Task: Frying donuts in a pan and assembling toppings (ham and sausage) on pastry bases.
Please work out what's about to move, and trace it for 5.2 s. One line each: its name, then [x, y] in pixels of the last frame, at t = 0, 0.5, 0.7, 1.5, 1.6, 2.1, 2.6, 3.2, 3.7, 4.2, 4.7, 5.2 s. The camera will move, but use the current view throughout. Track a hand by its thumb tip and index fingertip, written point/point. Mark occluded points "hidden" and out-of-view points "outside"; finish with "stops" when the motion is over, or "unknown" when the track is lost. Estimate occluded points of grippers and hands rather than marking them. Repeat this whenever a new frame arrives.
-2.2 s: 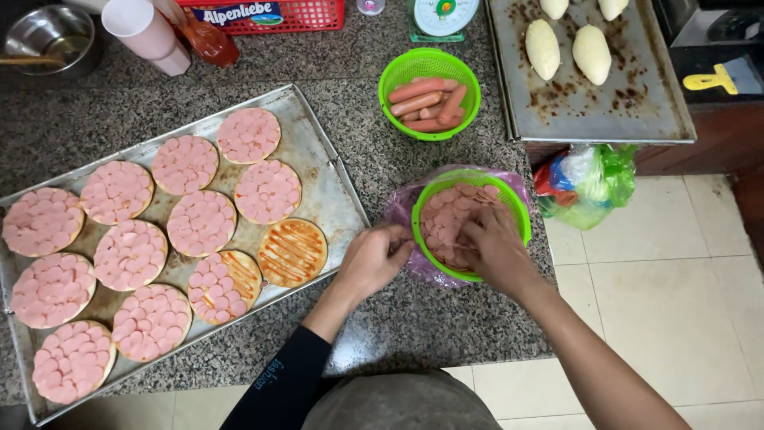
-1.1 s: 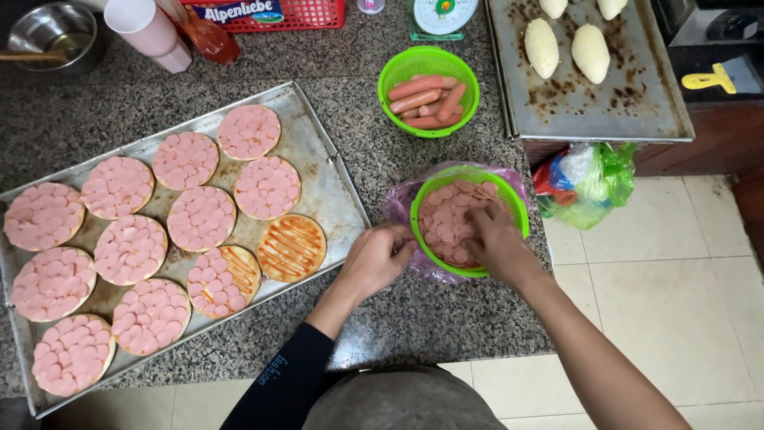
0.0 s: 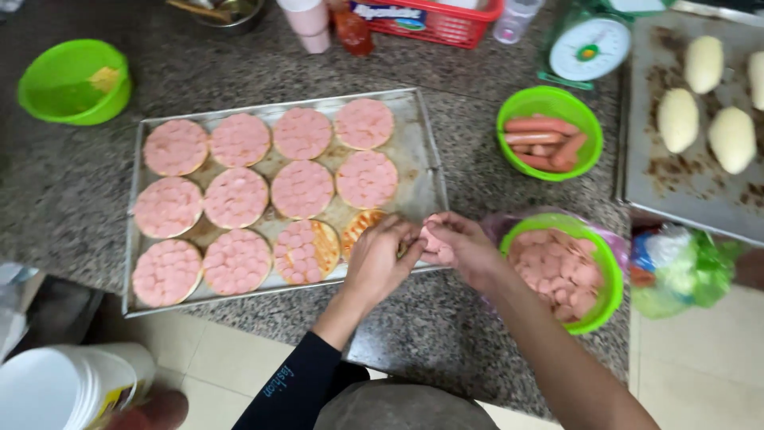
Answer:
handful of pink sausage slices: [436, 242] [343, 246] [325, 247] [319, 243] [318, 244] [307, 247] [300, 250] [299, 253] [310, 248] [310, 247] [313, 230] [356, 199]
left hand: [419, 243]/[416, 234] [320, 254]/[315, 241] [304, 256]/[296, 246] [258, 250]/[258, 249] [259, 249]/[257, 250] [251, 246]/[248, 251] [268, 252]/[267, 250] [261, 248]/[261, 239] [248, 257]/[249, 258] [254, 258]/[249, 257] [280, 227]/[277, 225] [280, 214]/[273, 218]
right hand: [433, 224]/[429, 223] [335, 229]/[329, 227] [316, 231]/[311, 228] [311, 238]/[308, 235] [311, 239]/[308, 235] [300, 236]/[300, 238] [294, 240]/[292, 242] [288, 239]/[286, 242] [304, 231]/[304, 235] [302, 230]/[303, 234] [307, 214]/[303, 217] [348, 180]/[342, 183]

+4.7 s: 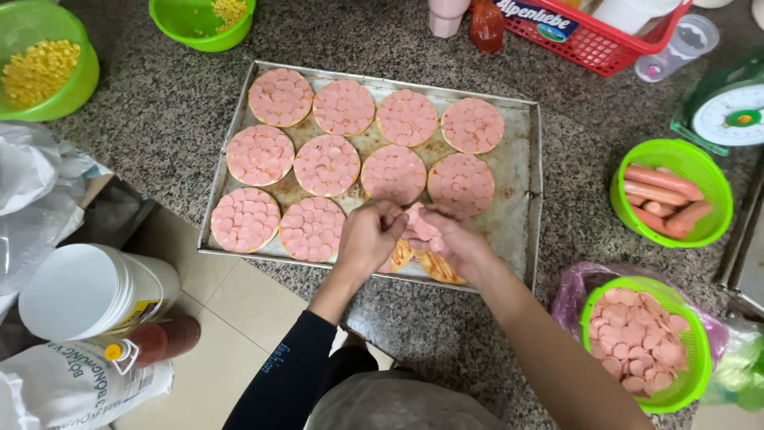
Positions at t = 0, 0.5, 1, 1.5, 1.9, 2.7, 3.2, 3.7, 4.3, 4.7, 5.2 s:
handful of pink sausage slices: [424, 227] [486, 211] [491, 219] [480, 229] [477, 230] [452, 240] [463, 242] [458, 244] stops
left hand: [405, 218]/[399, 215] [412, 207]/[399, 208] [396, 209]/[387, 216] [410, 219]/[407, 216] [410, 214]/[405, 201] [435, 230]/[432, 226] [421, 227]/[420, 227] [422, 224]/[418, 223] [416, 228]/[415, 223] [424, 238]/[420, 237] [433, 232]/[429, 227]
right hand: [424, 210]/[415, 210] [486, 190]/[472, 189] [492, 201]/[479, 200] [479, 213]/[472, 212] [479, 213]/[468, 211] [453, 223]/[444, 225] [465, 223]/[454, 224] [461, 227]/[452, 226] [456, 238]/[445, 232] [459, 235]/[451, 228] [466, 221]/[449, 225]

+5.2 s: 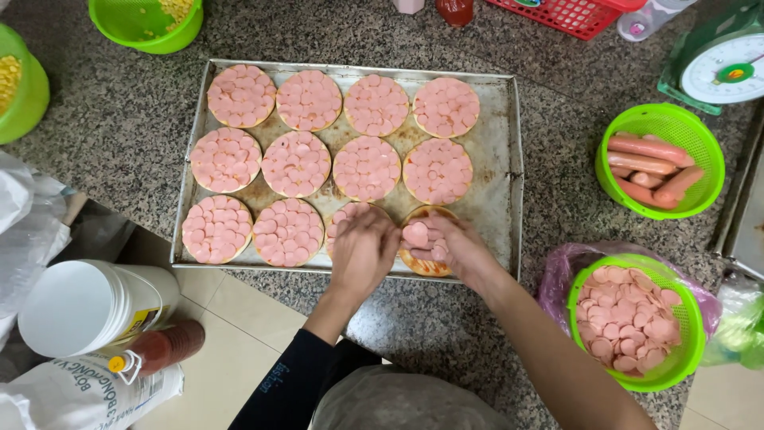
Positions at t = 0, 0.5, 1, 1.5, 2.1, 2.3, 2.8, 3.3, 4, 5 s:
left hand: [392, 231]/[389, 226] [405, 237]/[401, 226] [409, 247]/[407, 241] [375, 244]/[377, 242] [381, 246]/[374, 243] [382, 246]/[373, 244] [400, 235]/[395, 228] [364, 239]/[361, 237] [371, 252]/[362, 250] [370, 222]/[369, 217]
right hand: [432, 213]/[415, 218] [429, 212]/[408, 221] [416, 223]/[409, 221] [425, 229]/[423, 221] [420, 235]/[413, 221] [418, 224]/[412, 223] [416, 218]/[400, 227] [420, 224]/[409, 226] [410, 238]/[402, 230] [412, 232]/[405, 222]

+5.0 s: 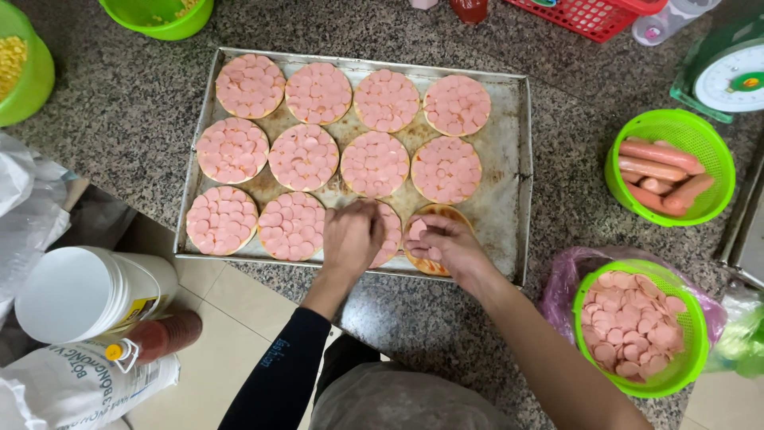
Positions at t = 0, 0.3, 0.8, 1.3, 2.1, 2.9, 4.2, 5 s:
handful of pink sausage slices: [424, 240] [421, 241] [415, 242] [424, 242] [419, 246] [429, 248] [429, 242] [499, 221]
left hand: [380, 222]/[379, 217] [380, 218]/[374, 205] [399, 228]/[395, 228] [381, 231]/[380, 226] [401, 236]/[393, 233] [377, 241]/[371, 235] [406, 240]/[401, 237] [460, 174]/[456, 172]
right hand: [422, 234]/[414, 223] [417, 234]/[415, 226] [413, 240]/[405, 234] [424, 228]/[418, 226] [420, 227]/[411, 230] [419, 230]/[418, 231] [432, 221]/[423, 222] [501, 202]/[494, 202]

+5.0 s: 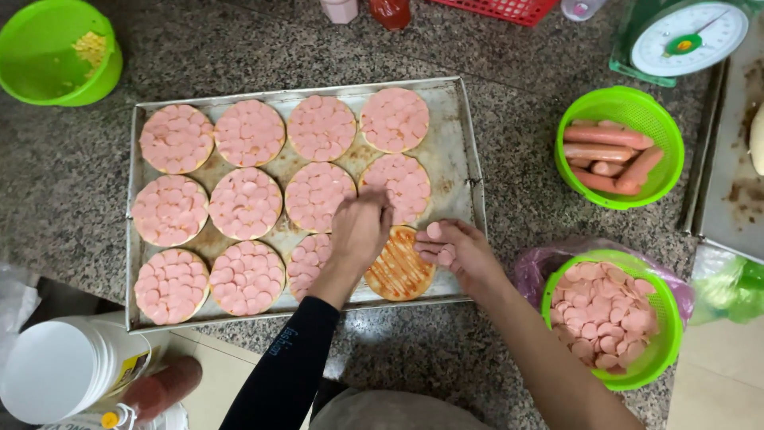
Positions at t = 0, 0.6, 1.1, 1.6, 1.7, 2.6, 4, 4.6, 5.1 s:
handful of pink sausage slices: [441, 245] [419, 255] [438, 269] [437, 258] [438, 256] [428, 266] [443, 265] hidden hidden
left hand: [389, 208]/[386, 205] [400, 244]/[398, 231] [368, 256]/[364, 258] [392, 239]/[389, 235] [392, 237]/[386, 231] [400, 266]/[400, 259] [396, 252]/[388, 250] [410, 275]/[406, 268] [399, 271]/[392, 275]
right hand: [438, 226]/[433, 226] [422, 231]/[411, 231] [431, 255]/[427, 252] [436, 255]/[432, 243] [435, 252]/[432, 242] [429, 257]/[415, 241] [451, 235]/[430, 239] [445, 231]/[411, 235] [454, 238]/[435, 238]

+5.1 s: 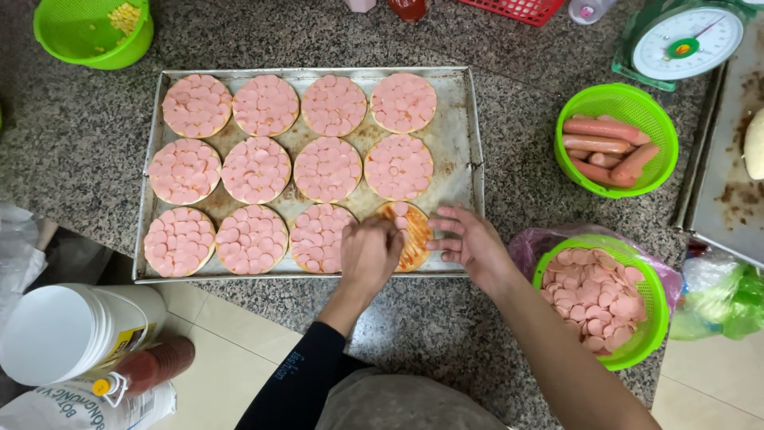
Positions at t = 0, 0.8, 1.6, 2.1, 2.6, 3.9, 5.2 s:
small bunch of pink sausage slices: hidden hidden hidden hidden [613, 288] [467, 263] [448, 260]
left hand: [402, 237]/[394, 241] [414, 225]/[402, 231] [532, 282]/[526, 275] [521, 285]/[516, 278] [498, 286]/[495, 277] [470, 274]/[463, 267] [446, 280]/[442, 275]
right hand: [456, 209]/[439, 210] [489, 211]/[477, 209] [576, 315]/[583, 270] [574, 307]/[585, 292] [620, 286]/[613, 278] [476, 254]/[464, 250] [447, 249]/[445, 238]

